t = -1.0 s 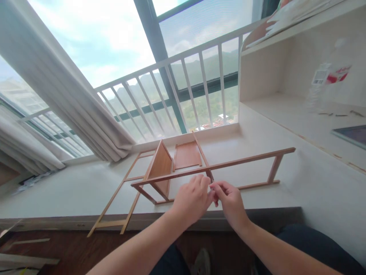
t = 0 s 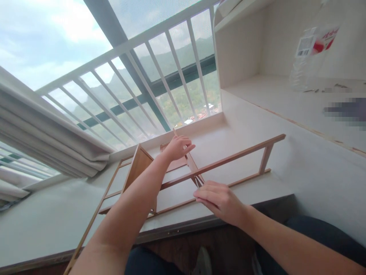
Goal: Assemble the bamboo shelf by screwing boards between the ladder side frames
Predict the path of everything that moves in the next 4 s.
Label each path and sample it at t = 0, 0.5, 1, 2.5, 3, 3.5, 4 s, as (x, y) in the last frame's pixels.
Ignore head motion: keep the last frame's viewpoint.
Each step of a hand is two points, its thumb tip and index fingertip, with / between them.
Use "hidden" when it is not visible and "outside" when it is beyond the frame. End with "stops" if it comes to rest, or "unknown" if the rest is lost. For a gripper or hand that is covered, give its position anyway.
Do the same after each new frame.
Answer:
right hand: (200, 200)/(193, 199) (199, 199)/(193, 197) (199, 198)/(193, 198) (201, 194)/(197, 196) (203, 190)/(201, 191) (201, 191)/(205, 189) (208, 197)/(202, 201)

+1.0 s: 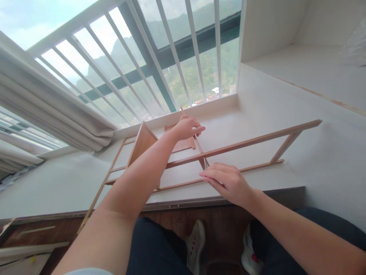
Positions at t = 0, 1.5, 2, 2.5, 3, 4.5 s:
small metal hex key: (206, 163) (204, 162) (210, 171) (209, 170) (208, 170) (205, 167)
right hand: (206, 180)/(200, 179) (209, 175)/(204, 177) (212, 172)/(209, 173) (210, 173)/(213, 172) (216, 180)/(210, 183) (213, 179)/(208, 183)

